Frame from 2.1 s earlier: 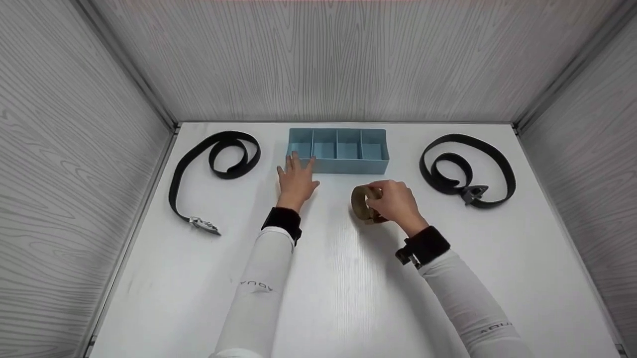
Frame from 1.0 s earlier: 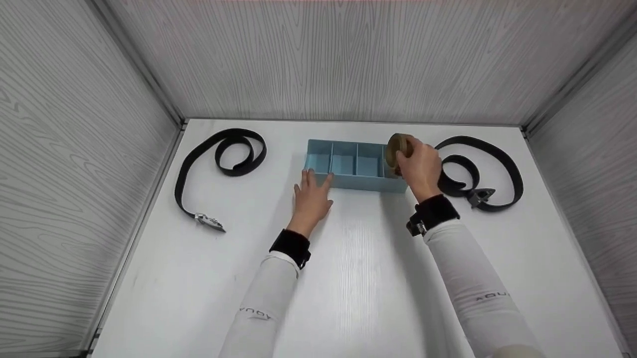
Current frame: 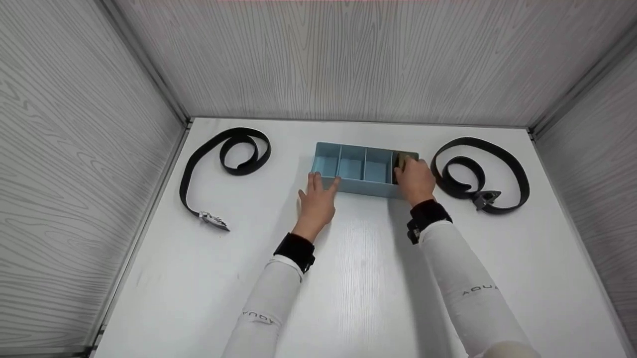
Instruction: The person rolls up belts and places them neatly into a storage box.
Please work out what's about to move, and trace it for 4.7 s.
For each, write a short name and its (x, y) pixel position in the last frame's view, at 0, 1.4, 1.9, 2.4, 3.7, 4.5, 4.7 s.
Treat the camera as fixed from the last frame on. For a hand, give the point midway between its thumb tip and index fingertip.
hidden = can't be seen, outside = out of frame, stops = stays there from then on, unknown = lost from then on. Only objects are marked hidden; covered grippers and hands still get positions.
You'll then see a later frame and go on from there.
rolled brown belt: (404, 161) (391, 148) stops
blue divided storage box: (364, 171) (360, 166) (350, 156) stops
black belt with dark gray buckle: (475, 166) (475, 166) (474, 166) (461, 174) (407, 173) stops
left hand: (331, 185) (328, 177) (319, 170) (318, 174) (368, 215) (354, 229) (355, 229)
right hand: (395, 162) (401, 168) (437, 186) (417, 195) (404, 203) (378, 210) (373, 209)

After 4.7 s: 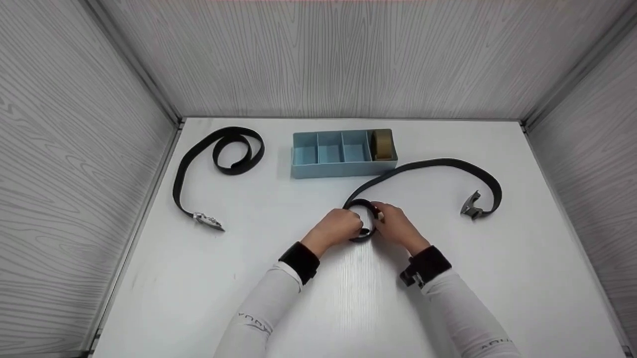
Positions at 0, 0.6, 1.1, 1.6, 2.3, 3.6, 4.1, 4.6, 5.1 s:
black belt with dark gray buckle: (396, 171) (388, 173) (384, 179) (385, 173) (383, 173) (369, 192) stops
left hand: (350, 226) (334, 231) (312, 223) (319, 226) (331, 234) (311, 229) stops
right hand: (368, 206) (439, 192) (472, 201) (442, 195) (340, 217) unknown

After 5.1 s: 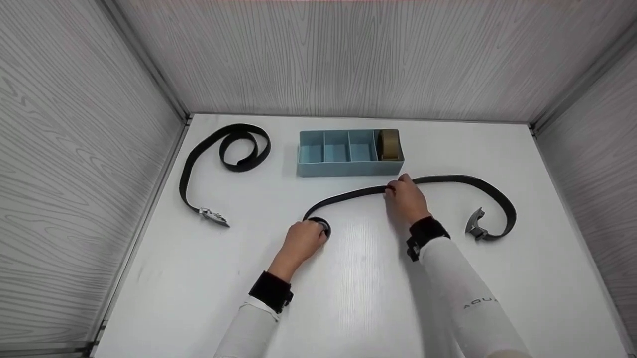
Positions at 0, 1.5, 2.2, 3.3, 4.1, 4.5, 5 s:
black belt with dark gray buckle: (378, 190) (385, 182) stops
left hand: (315, 232) (318, 238) (325, 233) (310, 215) stops
right hand: (383, 184) (324, 218) (328, 230) (329, 231) (328, 221) stops

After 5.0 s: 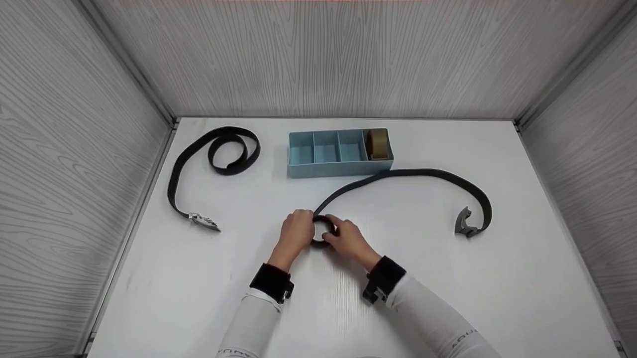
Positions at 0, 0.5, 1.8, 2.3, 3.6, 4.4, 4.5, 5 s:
black belt with dark gray buckle: (375, 178) (375, 181) (373, 187) (373, 189) (371, 190) (366, 191) (366, 191) (361, 194)
left hand: (305, 218) (310, 219) (319, 226) (321, 226) (323, 219) stops
right hand: (321, 220) (322, 219) (340, 227) stops

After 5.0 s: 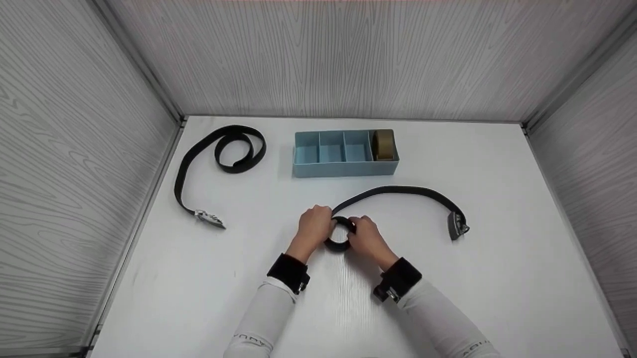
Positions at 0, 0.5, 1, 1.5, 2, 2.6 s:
black belt with dark gray buckle: (365, 195) (362, 196) (358, 199) (356, 199) stops

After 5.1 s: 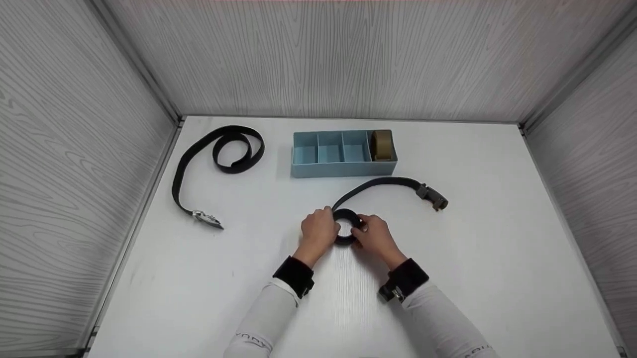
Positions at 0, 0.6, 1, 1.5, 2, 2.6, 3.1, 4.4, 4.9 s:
black belt with dark gray buckle: (347, 197) (348, 213) (350, 219) stops

